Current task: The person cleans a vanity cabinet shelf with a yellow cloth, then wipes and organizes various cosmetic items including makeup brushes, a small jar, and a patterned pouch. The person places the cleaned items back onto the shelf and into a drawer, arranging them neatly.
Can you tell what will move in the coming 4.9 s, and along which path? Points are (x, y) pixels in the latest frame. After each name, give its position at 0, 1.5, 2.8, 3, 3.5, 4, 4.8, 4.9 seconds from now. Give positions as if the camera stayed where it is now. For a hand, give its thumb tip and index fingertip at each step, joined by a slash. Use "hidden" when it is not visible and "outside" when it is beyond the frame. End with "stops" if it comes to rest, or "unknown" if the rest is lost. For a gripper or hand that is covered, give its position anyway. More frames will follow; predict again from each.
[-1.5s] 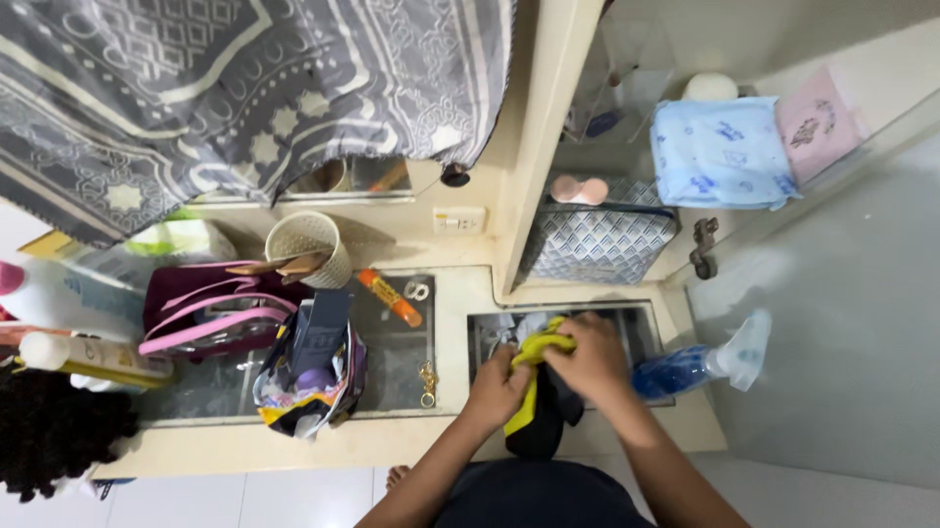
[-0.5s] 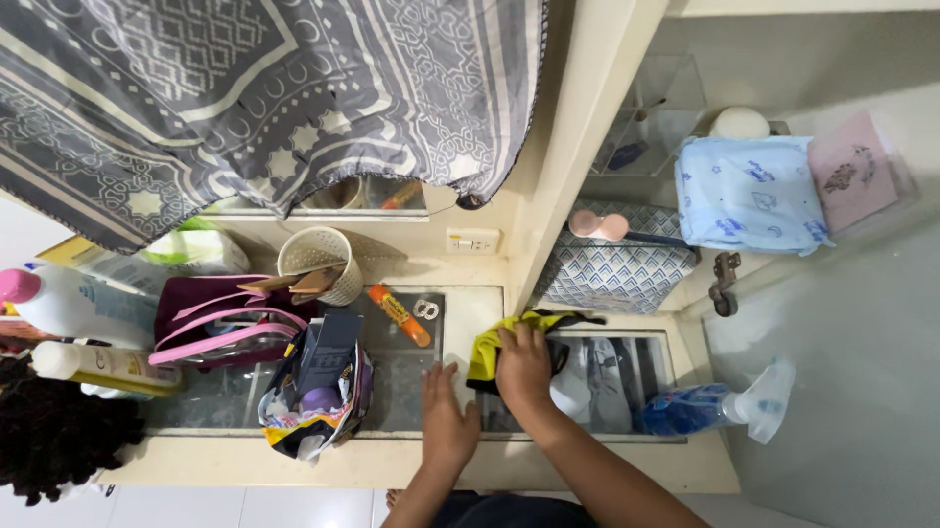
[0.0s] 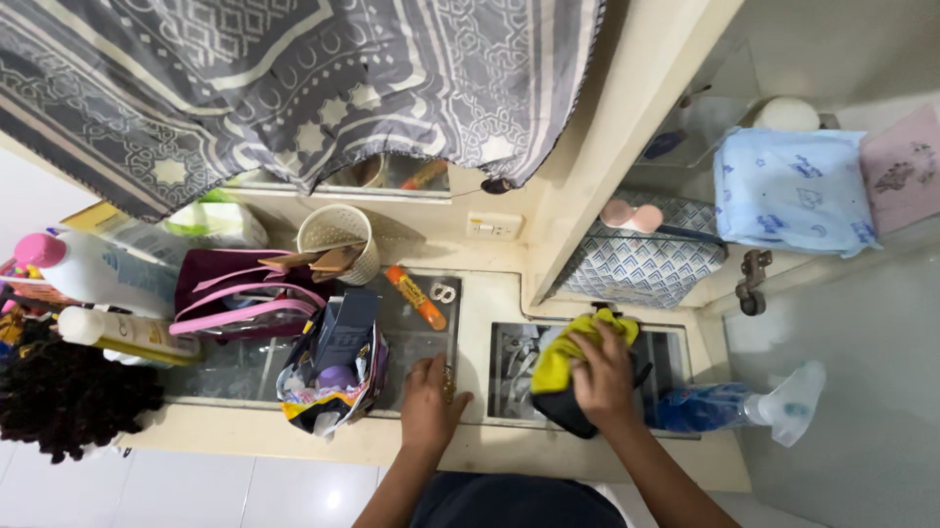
yellow and dark grey cloth: (579, 367) (551, 364) stops
small gold brooch: (448, 381) (431, 387) (404, 417) (385, 424) (260, 501) outside outside outside
white pearl B-shaped brooch: (442, 293) (442, 293) (449, 315) (388, 401) (261, 506) outside outside outside
left hand: (467, 399)/(444, 354) (425, 382)/(430, 374) (411, 382)/(435, 391) (380, 384)/(415, 394) (265, 474)/(281, 471) (205, 507)/(223, 506) (288, 509)/(305, 512) (294, 509)/(312, 510)
right hand: (575, 363)/(574, 338) (473, 391)/(468, 371) (451, 319)/(455, 312) (393, 402)/(397, 389) (340, 472)/(341, 446) (327, 446)/(334, 425) outside outside

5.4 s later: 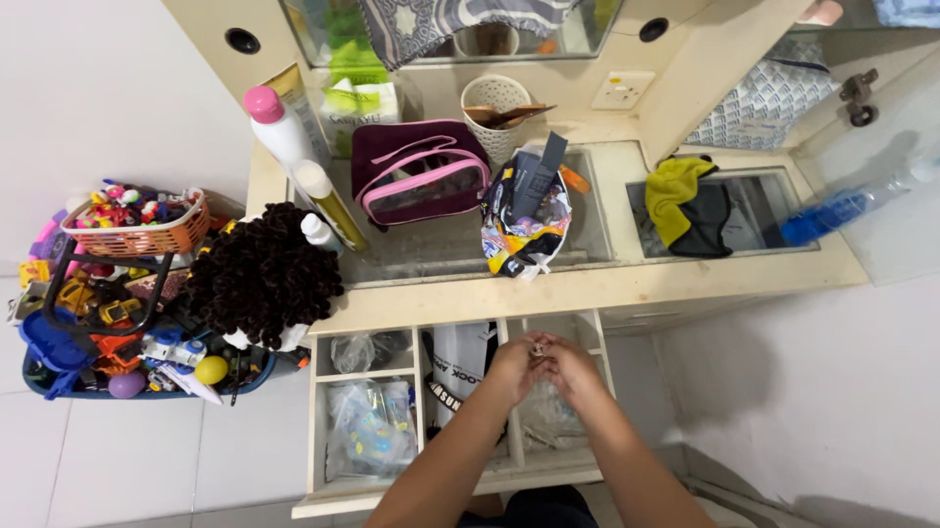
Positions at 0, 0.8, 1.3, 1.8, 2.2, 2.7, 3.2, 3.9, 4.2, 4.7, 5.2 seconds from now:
small gold brooch: (538, 351) (532, 340) (541, 343) (497, 364) (460, 382) (447, 380) hidden hidden hidden hidden hidden
white pearl B-shaped brooch: (539, 351) (554, 327) (552, 333) (508, 355) (469, 372) (454, 367) (447, 351) (677, 199) (862, 26) outside outside
cream drawer with compartments: (458, 408) (458, 408) (458, 408) (458, 408) (458, 397) (456, 356) (450, 280) hidden hidden hidden hidden
left hand: (534, 339)/(543, 334) (529, 326)/(541, 325) (542, 328)/(548, 325) (506, 354)/(512, 347) (463, 366)/(471, 362) (449, 365)/(456, 360) (442, 346)/(449, 340) (667, 197)/(673, 196) (797, 58)/(822, 37) outside outside
right hand: (548, 347)/(543, 337) (563, 324)/(561, 322) (558, 322)/(552, 321) (513, 447)/(516, 371) (486, 483)/(474, 398) (484, 443)/(468, 381) (495, 356)/(490, 344) (684, 196)/(673, 191) (874, 27)/(871, 22) outside outside

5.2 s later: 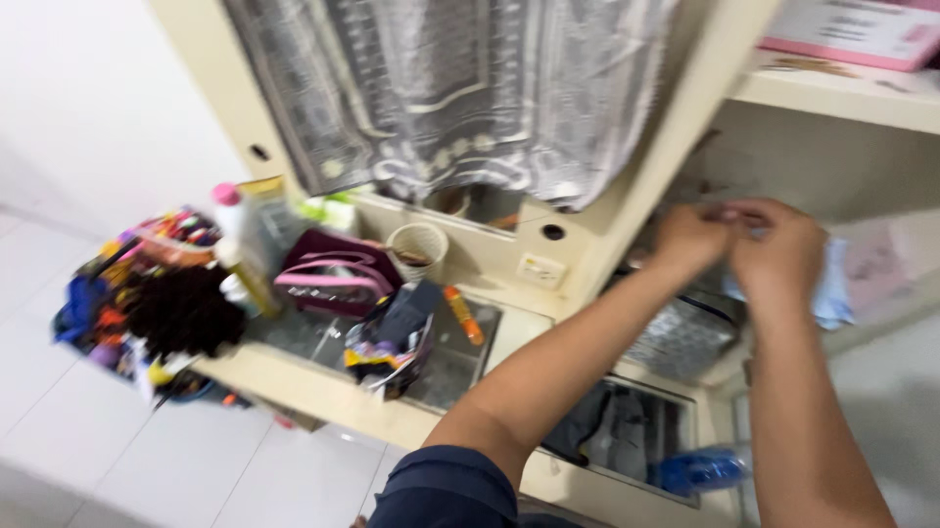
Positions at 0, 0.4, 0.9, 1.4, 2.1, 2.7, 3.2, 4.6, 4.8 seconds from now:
maroon pouch with pink trim: (338, 274) (338, 274) (334, 283) (316, 279) (326, 246) (596, 351) (664, 344) (487, 369) (488, 374)
left hand: (741, 221)/(723, 222) (528, 328)/(537, 309) (325, 287)/(333, 306) (301, 305)/(303, 283) (294, 296)/(293, 250) (532, 361)/(514, 325) (631, 375)/(619, 343) (452, 389)/(434, 351) (442, 390)/(448, 374)
right hand: (733, 217)/(733, 211) (543, 308)/(538, 298) (388, 330)/(387, 319) (358, 328)/(362, 319) (360, 282)/(418, 224) (688, 411)/(673, 354) (665, 414)/(698, 344) (498, 423)/(479, 423) (496, 428)/(477, 425)

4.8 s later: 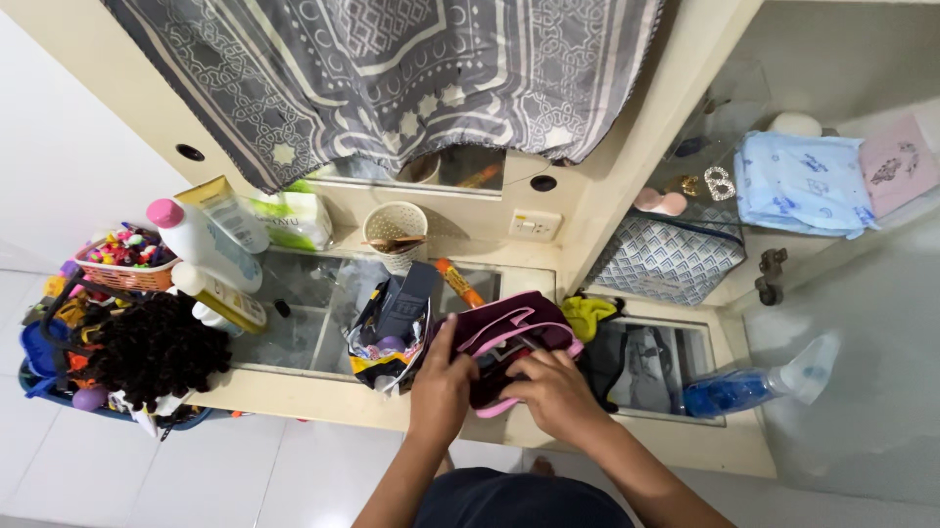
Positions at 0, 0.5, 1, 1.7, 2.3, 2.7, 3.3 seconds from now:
maroon pouch with pink trim: (511, 346) (501, 358) (497, 353) (506, 350) (496, 349) (496, 363) (496, 363)
red and mauve lip tint tubes: hidden (494, 369) hidden hidden (533, 345) (491, 294) (495, 291)
long maroon makeup tube: hidden (518, 341) (528, 346) (570, 344) (588, 332) (567, 304) (526, 316)
left hand: (463, 368)/(467, 352) (482, 408)/(477, 336) (492, 391)/(490, 385) (519, 367)/(515, 352) (535, 356)/(527, 356) (510, 301)/(529, 308) (520, 291)/(523, 297)
right hand: (527, 400)/(506, 399) (527, 359)/(528, 346) (542, 362)/(542, 344) (556, 348)/(560, 346) (567, 335)/(551, 304) (576, 306)/(565, 292) (544, 315)/(535, 290)

